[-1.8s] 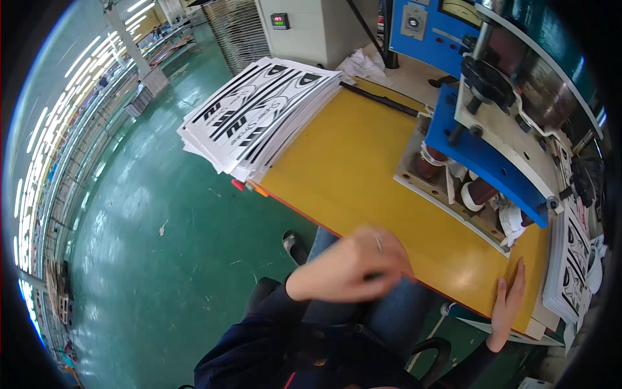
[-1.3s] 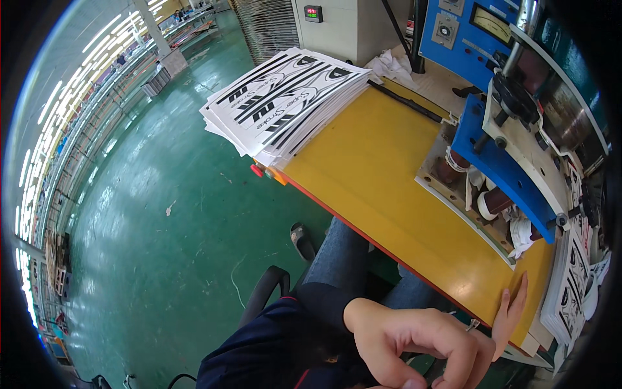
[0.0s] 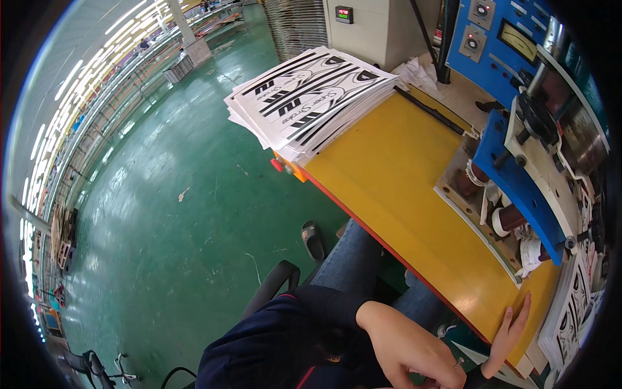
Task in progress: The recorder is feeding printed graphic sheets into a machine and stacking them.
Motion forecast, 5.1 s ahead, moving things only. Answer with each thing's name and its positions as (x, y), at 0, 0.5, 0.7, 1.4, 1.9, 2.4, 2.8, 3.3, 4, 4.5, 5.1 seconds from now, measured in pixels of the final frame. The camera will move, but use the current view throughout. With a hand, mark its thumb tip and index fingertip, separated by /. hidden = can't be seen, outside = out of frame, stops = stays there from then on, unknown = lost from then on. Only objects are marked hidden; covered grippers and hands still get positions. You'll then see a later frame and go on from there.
white sheet with black Super Stroke graphics: (478, 234) (478, 234) (478, 234) (435, 274) (294, 91) (314, 90) stops
white sheet with black Super Stroke graphics: (570, 309) (570, 309) (570, 309) (570, 309) (571, 313) (474, 282) (460, 287) (465, 249) (476, 237) stops
left hand: outside (393, 377)/outside (379, 351)/(395, 363) (386, 311)/(394, 298) (210, 80)/(204, 72) (321, 133)/(329, 114) (395, 230)/(416, 221) (395, 205)/(410, 193) (395, 206)/(417, 195) stops
right hand: (513, 309)/(528, 294) (504, 309)/(522, 291) (500, 308)/(517, 290) (406, 375)/(405, 357) (553, 331)/(565, 321) (393, 336)/(414, 294) (495, 347)/(501, 338) (507, 314)/(518, 295) (508, 309)/(519, 292) unknown

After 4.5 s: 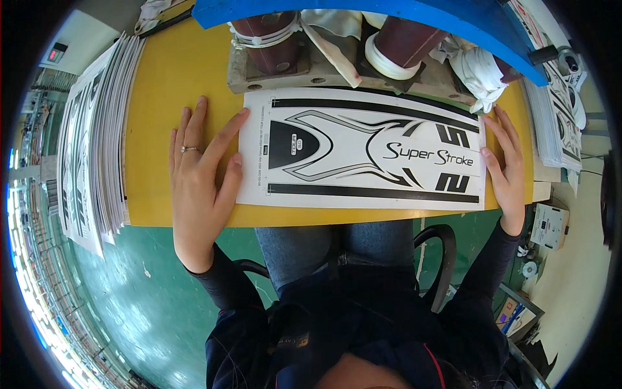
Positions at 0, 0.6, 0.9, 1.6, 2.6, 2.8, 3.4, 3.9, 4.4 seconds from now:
white sheet with black Super Stroke graphics: (369, 96) (376, 99) (392, 98) (396, 95) (379, 97) (394, 99) (370, 96) (391, 99) hidden

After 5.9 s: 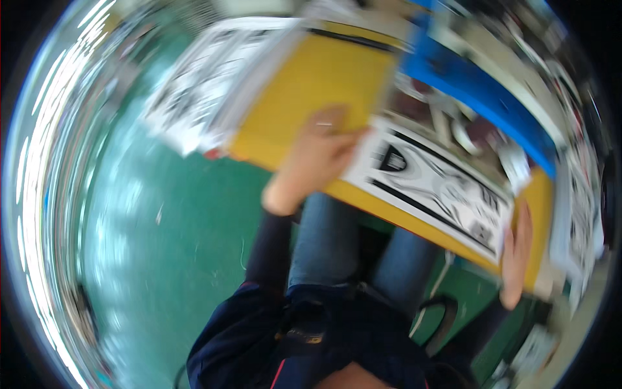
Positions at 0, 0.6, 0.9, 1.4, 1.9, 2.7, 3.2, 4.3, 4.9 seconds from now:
white sheet with black Super Stroke graphics: (442, 160) (418, 129) (407, 127) (389, 124) (431, 146) (426, 155) (436, 146) (446, 147) (455, 155)
left hand: (349, 148)/(367, 128) (370, 125)/(370, 118) (367, 120)/(366, 115) (370, 118)/(371, 113) (370, 137)/(366, 129) (368, 159)/(368, 151) (396, 170)/(395, 137) unknown

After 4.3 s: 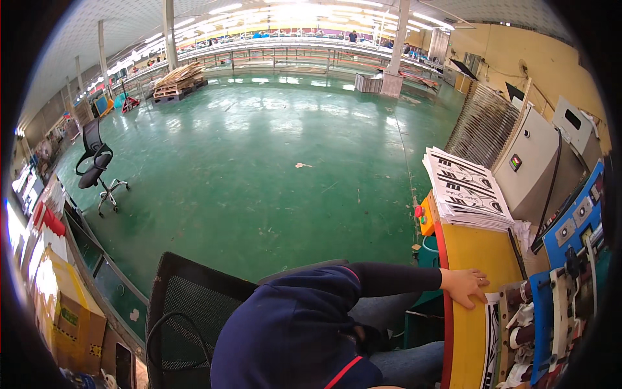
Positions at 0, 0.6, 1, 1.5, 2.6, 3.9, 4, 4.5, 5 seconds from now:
white sheet with black Super Stroke graphics: (492, 340) (493, 345) (494, 343) (491, 346) (492, 341) (491, 359) (493, 349) stops
right hand: outside outside outside outside outside (331, 183)/(337, 183) (350, 204)/(357, 201) (353, 304)/(364, 305) outside/(454, 365)

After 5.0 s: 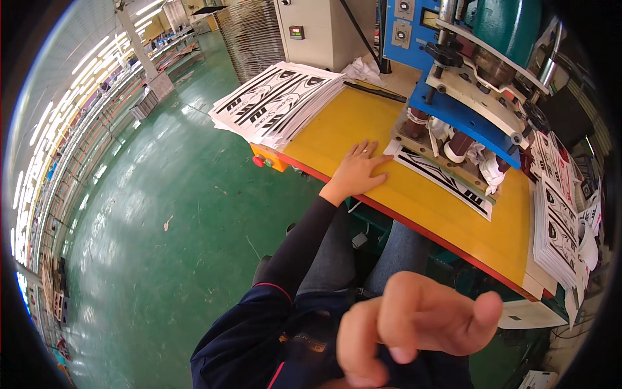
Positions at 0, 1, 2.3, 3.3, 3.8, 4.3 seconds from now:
left hand: (386, 176)/(392, 156) (378, 175)/(384, 155) (375, 176)/(385, 155) (367, 171)/(379, 152) stops
right hand: (523, 279)/(413, 368) (522, 291)/(490, 268) (493, 234)/(494, 221) (488, 231)/(493, 219) stops

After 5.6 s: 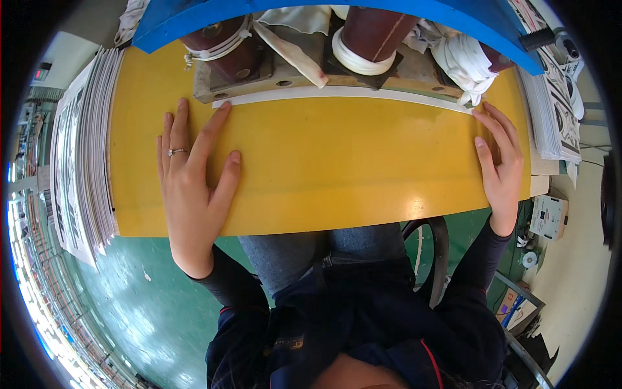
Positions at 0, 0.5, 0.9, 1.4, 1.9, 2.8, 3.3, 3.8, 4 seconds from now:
left hand: (227, 154)/(224, 109) (241, 146)/(229, 99) (238, 138)/(229, 105) (237, 138)/(230, 107) (235, 138)/(226, 108) (219, 143)/(212, 118) (201, 146)/(198, 165) (229, 145)/(212, 114) (243, 141)/(223, 118)
right hand: (480, 139)/(478, 114) (479, 130)/(491, 96) (498, 122)/(505, 98) (511, 126)/(515, 111) (505, 130)/(512, 113) (509, 140)/(518, 121) (512, 149)/(520, 133) (505, 145)/(511, 130) (505, 145)/(509, 130)

